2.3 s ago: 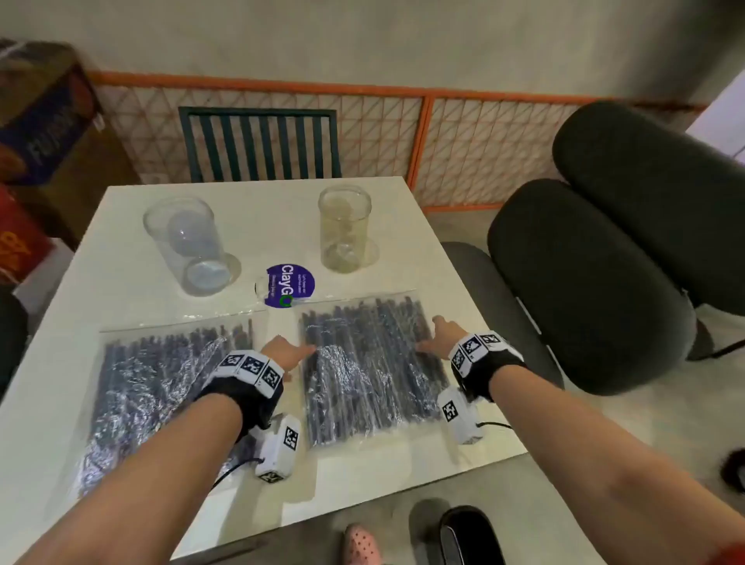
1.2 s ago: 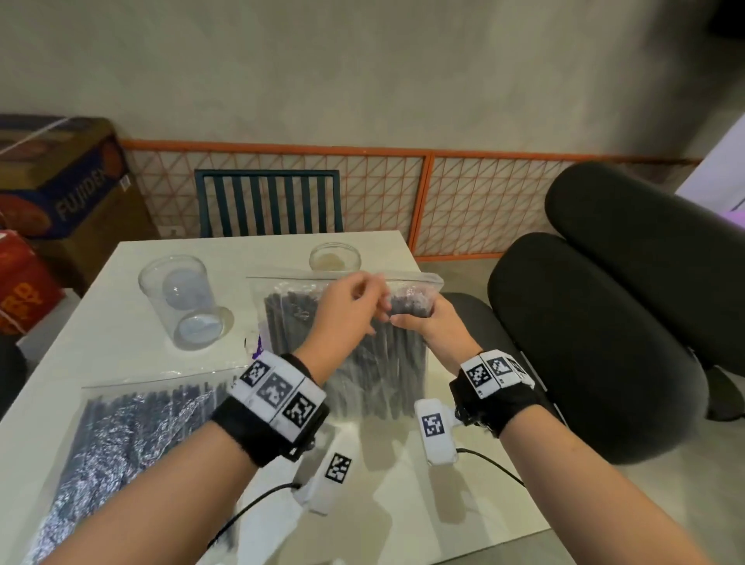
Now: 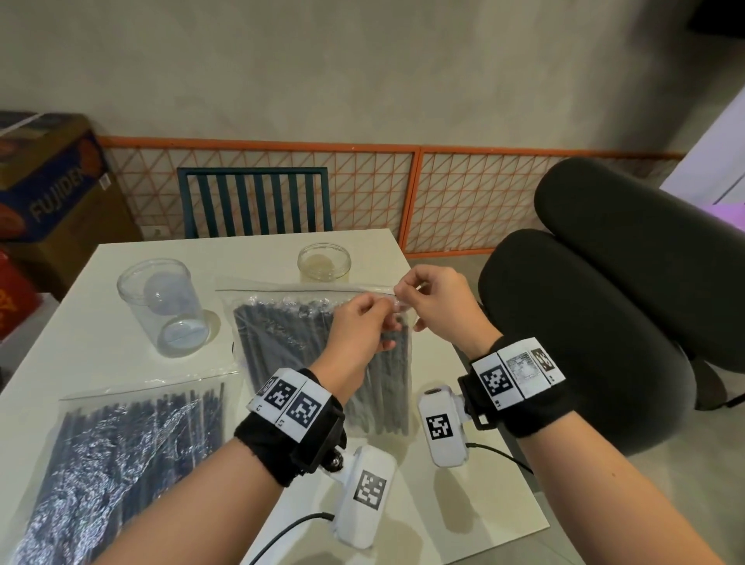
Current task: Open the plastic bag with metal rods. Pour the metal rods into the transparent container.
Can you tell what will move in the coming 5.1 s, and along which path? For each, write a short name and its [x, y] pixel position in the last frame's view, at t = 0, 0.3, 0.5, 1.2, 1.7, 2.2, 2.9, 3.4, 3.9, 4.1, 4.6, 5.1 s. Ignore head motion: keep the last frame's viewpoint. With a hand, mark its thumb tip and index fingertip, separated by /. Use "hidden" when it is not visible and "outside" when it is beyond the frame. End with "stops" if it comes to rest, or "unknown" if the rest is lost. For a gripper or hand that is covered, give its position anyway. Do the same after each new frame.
clear plastic zip bag: [317, 355] [311, 353] [330, 357] [332, 353] [338, 350] [336, 350] [333, 351] [326, 350] [319, 354] [329, 352] [340, 364] [338, 362]
bundle of dark metal rods: [320, 363] [313, 361] [333, 363] [334, 361] [341, 361] [337, 362] [334, 363] [324, 358] [317, 358] [326, 356] [339, 358] [335, 358]
left hand: [392, 299]/[400, 304] [382, 303]/[394, 316] [352, 288]/[362, 294] [374, 312]/[385, 318] [349, 301]/[362, 316] [308, 282]/[317, 296] [311, 298]/[315, 308] [278, 312]/[283, 321] [276, 284]/[276, 279] [257, 287]/[267, 303] [291, 311]/[285, 317] [300, 334]/[286, 323]
right hand: [399, 284]/[398, 295] [401, 283]/[398, 293] [399, 291]/[399, 301] [376, 282]/[374, 281] [382, 266]/[371, 275] [357, 270]/[349, 278] [359, 261]/[351, 263] [333, 265]/[326, 272] [324, 269]/[318, 276] [368, 273]/[362, 272] [374, 299]/[373, 318] [369, 330]/[380, 306]

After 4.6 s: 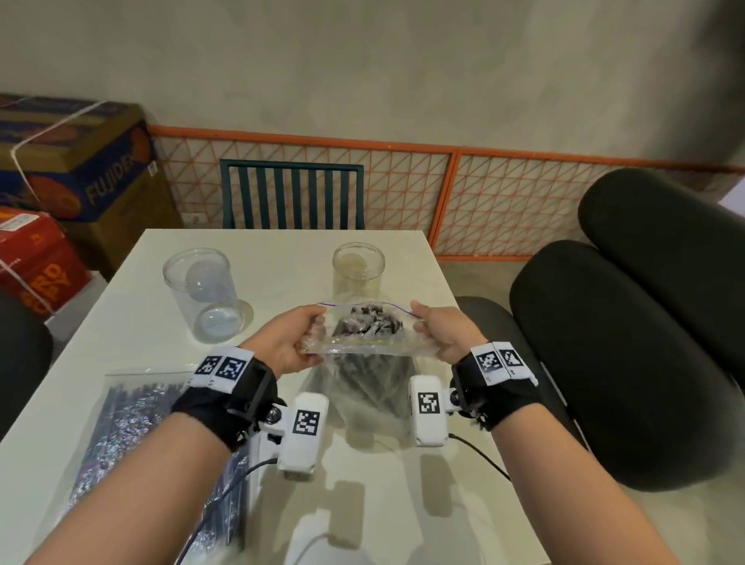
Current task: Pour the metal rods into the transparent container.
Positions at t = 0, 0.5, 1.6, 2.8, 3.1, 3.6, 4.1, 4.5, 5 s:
clear plastic zip bag: [370, 367] [369, 366] [369, 375] [371, 388] [375, 359] [374, 259] [367, 175] [358, 171] [347, 185]
bundle of dark metal rods: [370, 361] [367, 361] [368, 364] [365, 376] [373, 378] [372, 309] [364, 189] [354, 178] [348, 194]
left hand: [325, 310]/[320, 316] [334, 334]/[322, 322] [322, 330]/[319, 336] [327, 356]/[335, 361] [315, 325]/[355, 343] [376, 288]/[355, 280] [369, 213]/[324, 171] [356, 205]/[333, 164] [355, 211]/[322, 181]
right hand: [409, 304]/[406, 324] [403, 336]/[414, 312] [399, 319]/[415, 316] [419, 353]/[392, 375] [407, 333]/[397, 344] [387, 264]/[402, 250] [370, 204]/[365, 197] [363, 195]/[369, 182] [351, 212]/[358, 198]

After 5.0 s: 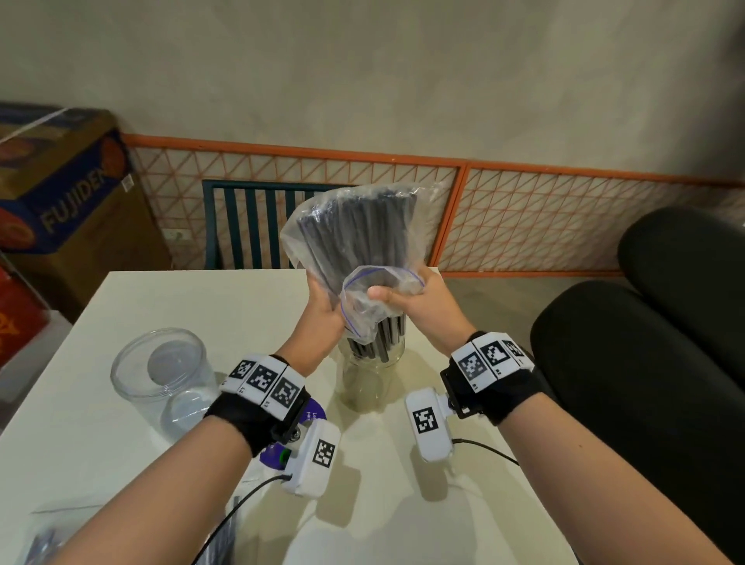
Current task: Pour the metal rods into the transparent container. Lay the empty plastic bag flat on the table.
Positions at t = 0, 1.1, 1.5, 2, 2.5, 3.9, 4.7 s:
clear plastic zip bag: [363, 254] [375, 232] [366, 260] [377, 279] [382, 286] [621, 513] outside
bundle of dark metal rods: [368, 274] [372, 258] [367, 283] [373, 293] [366, 355] stops
left hand: [376, 294]/[329, 244] [385, 292]/[319, 227] [366, 310]/[321, 263] [360, 319]/[321, 260] [346, 291]/[305, 245] [506, 520]/[447, 370] [400, 453]/[426, 473]
right hand: [370, 293]/[378, 270] [381, 267]/[385, 266] [368, 287]/[370, 286] [389, 313]/[402, 279] [403, 312]/[425, 267] [610, 362]/[581, 370] [510, 542]/[515, 494]

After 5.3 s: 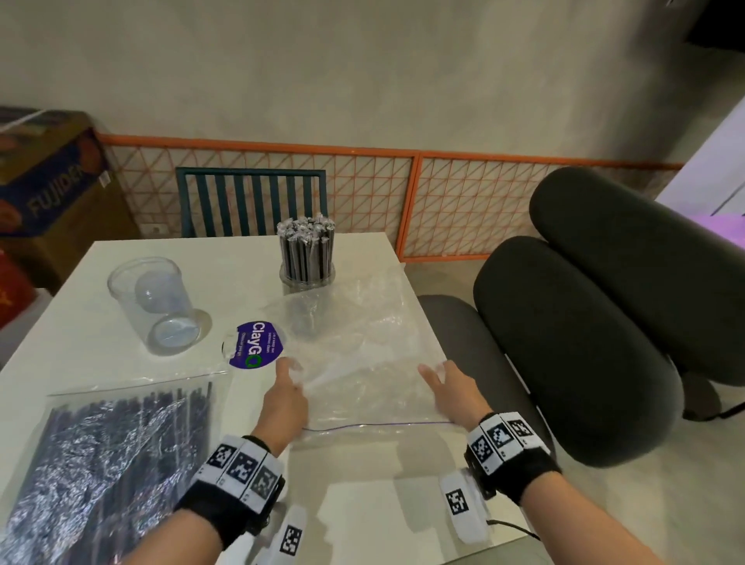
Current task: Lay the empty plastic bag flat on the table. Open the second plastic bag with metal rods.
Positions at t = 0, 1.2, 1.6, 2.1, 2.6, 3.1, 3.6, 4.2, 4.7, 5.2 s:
clear plastic zip bag: [359, 355] [312, 435] [325, 444] [334, 440] [12, 454] stops
clear plastic zip bag: [116, 468] [116, 468] [116, 468] [116, 468] [116, 468] [87, 492] outside outside outside outside
bundle of dark metal rods: [116, 473] [116, 473] [116, 473] [116, 473] [116, 473] [32, 505] outside outside outside outside
left hand: [292, 394]/[301, 370] [280, 489]/[268, 457] [318, 420]/[339, 375] [302, 497]/[319, 401] [221, 397]/[202, 358] [57, 512]/[23, 510] outside [78, 327]/[92, 349] [100, 313]/[94, 344] [135, 335]/[129, 355]
right hand: [420, 366]/[437, 370] [339, 416]/[340, 385] [371, 469]/[358, 398] [386, 479]/[376, 393] [266, 417]/[269, 382] [167, 443]/[199, 428] [124, 382]/[121, 361] [119, 387]/[112, 368] [90, 340]/[106, 328] [173, 296]/[172, 304]

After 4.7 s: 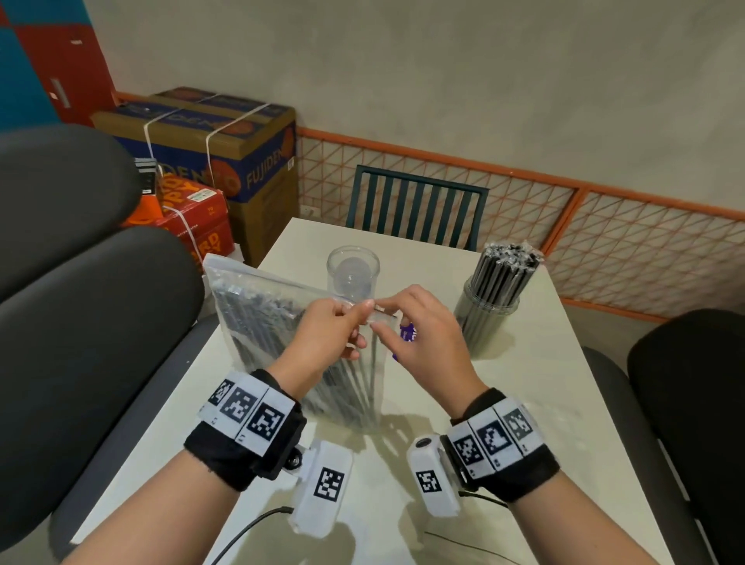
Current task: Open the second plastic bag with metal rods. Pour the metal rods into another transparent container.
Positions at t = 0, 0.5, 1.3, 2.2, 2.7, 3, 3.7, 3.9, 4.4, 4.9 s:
clear plastic zip bag: [303, 347] [331, 363] [347, 355] [348, 356] [342, 357] [351, 357] [336, 357] [332, 350] [335, 337] [327, 342]
bundle of dark metal rods: [305, 355] [332, 375] [351, 370] [351, 365] [342, 363] [348, 359] [328, 363] [326, 357] [335, 339] [336, 352]
left hand: [374, 297]/[367, 322] [394, 323]/[396, 341] [369, 306]/[380, 329] [326, 291]/[332, 315] [295, 282]/[279, 298] [279, 325]/[263, 336] [301, 301]/[310, 320] [296, 307]/[305, 329] [299, 326]/[314, 324] [303, 369]/[300, 362]
right hand: [369, 319]/[375, 311] [422, 296]/[416, 303] [380, 299]/[371, 286] [348, 283]/[342, 285] [342, 286]/[329, 283] [365, 271]/[355, 274] [393, 303]/[386, 316] [382, 325]/[374, 332] [365, 342]/[358, 344] [370, 309]/[386, 314]

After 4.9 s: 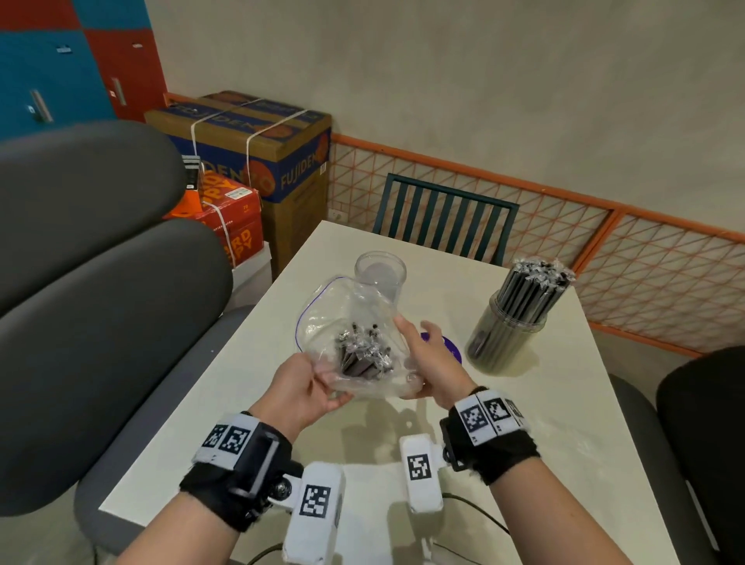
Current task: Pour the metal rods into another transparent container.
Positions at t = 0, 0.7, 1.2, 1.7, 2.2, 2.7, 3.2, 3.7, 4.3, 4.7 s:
clear plastic zip bag: [355, 341] [364, 366] [376, 366] [380, 377] [402, 352] [378, 287] [359, 207] [385, 165] [390, 186] [384, 174]
bundle of dark metal rods: [363, 352] [356, 358] [373, 343] [390, 379] [376, 362] [386, 349] [360, 247] [386, 181] [390, 200] [383, 187]
left hand: [327, 367]/[325, 359] [321, 365]/[330, 358] [336, 353]/[345, 350] [351, 349]/[359, 368] [383, 330]/[399, 360] [331, 276]/[375, 290] [363, 233]/[381, 237] [390, 182]/[395, 171] [392, 203]/[395, 191] [392, 194]/[390, 173]
right hand: [397, 314]/[411, 320] [400, 345]/[390, 345] [408, 371]/[410, 356] [406, 352]/[396, 360] [417, 315]/[398, 319] [397, 293]/[411, 288] [359, 238]/[357, 220] [389, 184]/[389, 167] [400, 202]/[397, 186] [393, 191]/[389, 178]

